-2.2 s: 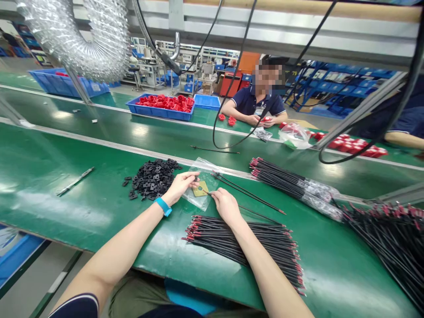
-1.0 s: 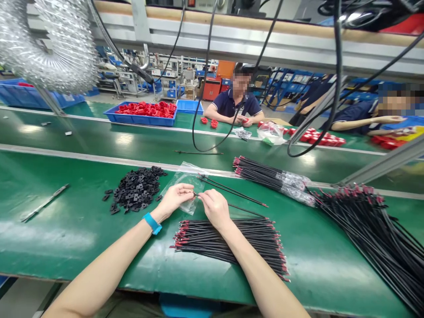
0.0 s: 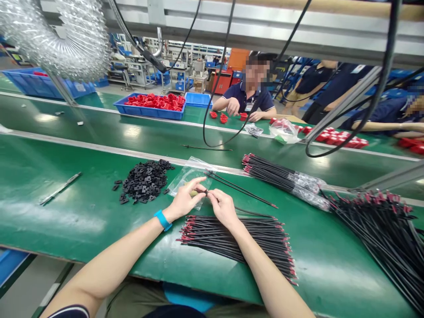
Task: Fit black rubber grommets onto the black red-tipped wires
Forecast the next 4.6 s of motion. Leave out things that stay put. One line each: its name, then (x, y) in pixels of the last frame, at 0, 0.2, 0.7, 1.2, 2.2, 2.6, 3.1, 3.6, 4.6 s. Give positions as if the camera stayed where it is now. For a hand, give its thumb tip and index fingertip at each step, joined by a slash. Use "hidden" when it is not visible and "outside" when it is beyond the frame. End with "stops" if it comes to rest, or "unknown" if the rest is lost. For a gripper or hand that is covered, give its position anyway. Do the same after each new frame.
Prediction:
black red-tipped wire: (239, 208) (239, 209) (245, 199) (238, 194) (238, 194) (238, 194) (238, 194) (238, 194) hidden
black rubber grommet: (206, 192) (206, 191) (208, 176) (208, 174) (208, 174) (208, 174) (208, 174) (208, 174) hidden
black rubber grommet: hidden hidden hidden hidden hidden hidden hidden (183, 178) (197, 182)
left hand: (204, 194)/(206, 179) (204, 194)/(207, 177) (167, 190)/(166, 189) (176, 182)/(176, 182) (181, 184)/(180, 184) (181, 183)/(180, 184) (181, 184)/(180, 184) (182, 182)/(182, 181) (198, 185)/(199, 181)
right hand: (210, 193)/(204, 197) (209, 193)/(204, 197) (220, 181)/(219, 183) (206, 203)/(207, 202) (204, 209)/(204, 211) (202, 217)/(201, 219) (202, 216)/(203, 219) (206, 190)/(202, 190) (211, 188)/(207, 187)

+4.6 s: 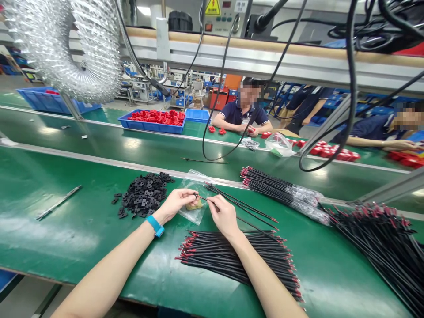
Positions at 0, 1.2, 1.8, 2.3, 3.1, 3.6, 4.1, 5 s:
black red-tipped wire: (238, 219) (235, 221) (235, 223) (242, 217) (241, 207) (236, 207) (236, 207) hidden
black rubber grommet: (196, 195) (200, 203) (201, 206) (204, 200) (208, 186) (205, 186) (205, 186) hidden
black rubber grommet: hidden hidden hidden hidden hidden hidden (180, 190) (194, 197)
left hand: (197, 198)/(198, 194) (202, 207)/(202, 203) (203, 210)/(205, 206) (167, 190)/(161, 189) (174, 189)/(172, 187) (179, 191)/(178, 190) (180, 192)/(180, 191) (195, 201)/(197, 194)
right hand: (210, 201)/(205, 200) (204, 204)/(201, 208) (204, 205)/(203, 213) (210, 201)/(207, 201) (213, 190)/(213, 191) (201, 241)/(203, 235) (205, 207)/(203, 209) (206, 205)/(202, 207)

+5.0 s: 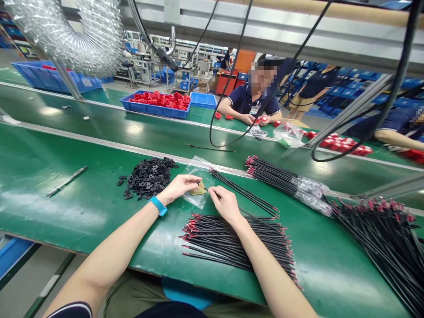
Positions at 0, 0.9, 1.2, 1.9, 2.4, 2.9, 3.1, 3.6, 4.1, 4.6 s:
black red-tipped wire: (241, 210) (242, 213) (241, 202) (242, 212) (241, 210) (241, 210) (242, 208) (242, 210) (246, 194) (244, 195)
black rubber grommet: (199, 183) (200, 184) (203, 188) (207, 190) (206, 190) (206, 190) (207, 189) (207, 189) (214, 173) (214, 173)
left hand: (200, 186)/(202, 180) (200, 188)/(204, 182) (205, 192)/(206, 185) (209, 194)/(210, 191) (208, 193)/(208, 191) (208, 195)/(209, 186) (208, 193)/(208, 188) (205, 189)/(205, 183) (172, 172)/(172, 174) (172, 171)/(174, 173)
right hand: (211, 191)/(207, 193) (211, 190)/(208, 195) (210, 192)/(208, 191) (209, 191)/(206, 197) (210, 192)/(206, 195) (210, 191)/(206, 195) (210, 192)/(207, 192) (210, 191)/(208, 193) (218, 180)/(219, 182) (214, 184)/(215, 183)

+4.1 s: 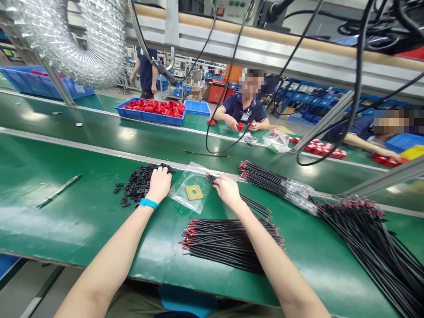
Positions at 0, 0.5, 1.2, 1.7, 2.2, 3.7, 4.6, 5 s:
black rubber grommet: hidden hidden hidden (184, 180) (186, 179) (205, 195) stops
left hand: (169, 178)/(169, 181) (170, 177)/(171, 179) (182, 179)/(181, 176) (186, 181)/(185, 179) (187, 181)/(188, 178) (205, 198)/(205, 194) (208, 202)/(207, 199) (207, 202)/(205, 198)
right hand: (214, 185)/(215, 187) (210, 189)/(212, 188) (205, 223)/(205, 223) (209, 221)/(208, 222) (207, 199)/(203, 198) (210, 198)/(205, 198) (207, 199)/(204, 202) (209, 199)/(205, 202)

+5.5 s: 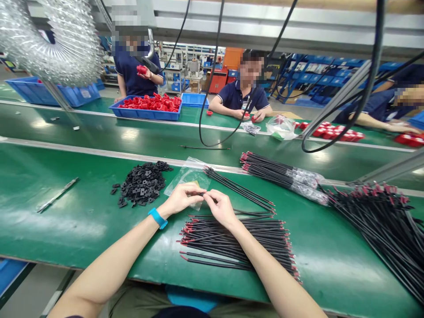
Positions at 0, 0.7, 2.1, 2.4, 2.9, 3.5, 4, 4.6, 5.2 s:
black rubber grommet: hidden hidden hidden hidden (179, 173) (195, 184) (198, 186) (202, 193) (202, 192)
left hand: (204, 200)/(206, 193) (202, 196)/(205, 180) (170, 177)/(171, 180) (174, 177)/(175, 176) (178, 177)/(182, 171) (195, 189)/(198, 180) (199, 190)/(201, 183) (204, 197)/(204, 194) (203, 195)/(203, 192)
right hand: (205, 195)/(202, 201) (207, 195)/(202, 197) (201, 217)/(202, 219) (207, 189)/(201, 186) (203, 194)/(201, 194) (206, 191)/(203, 193) (207, 191)/(204, 190) (205, 193)/(203, 199) (205, 192)/(201, 196)

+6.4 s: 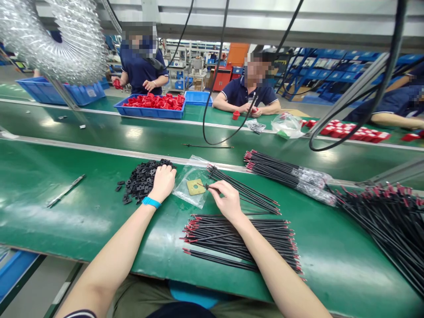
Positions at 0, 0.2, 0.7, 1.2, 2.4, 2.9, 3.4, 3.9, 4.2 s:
black rubber grommet: hidden hidden hidden hidden (188, 174) (189, 176) (198, 181) (200, 186) (205, 190)
left hand: (175, 174)/(176, 175) (185, 174)/(188, 173) (207, 190)/(205, 189) (200, 182)/(201, 178) (190, 174)/(190, 170) (191, 175)/(191, 172) (198, 181)/(198, 178) (204, 189)/(203, 186) (207, 194)/(205, 190)

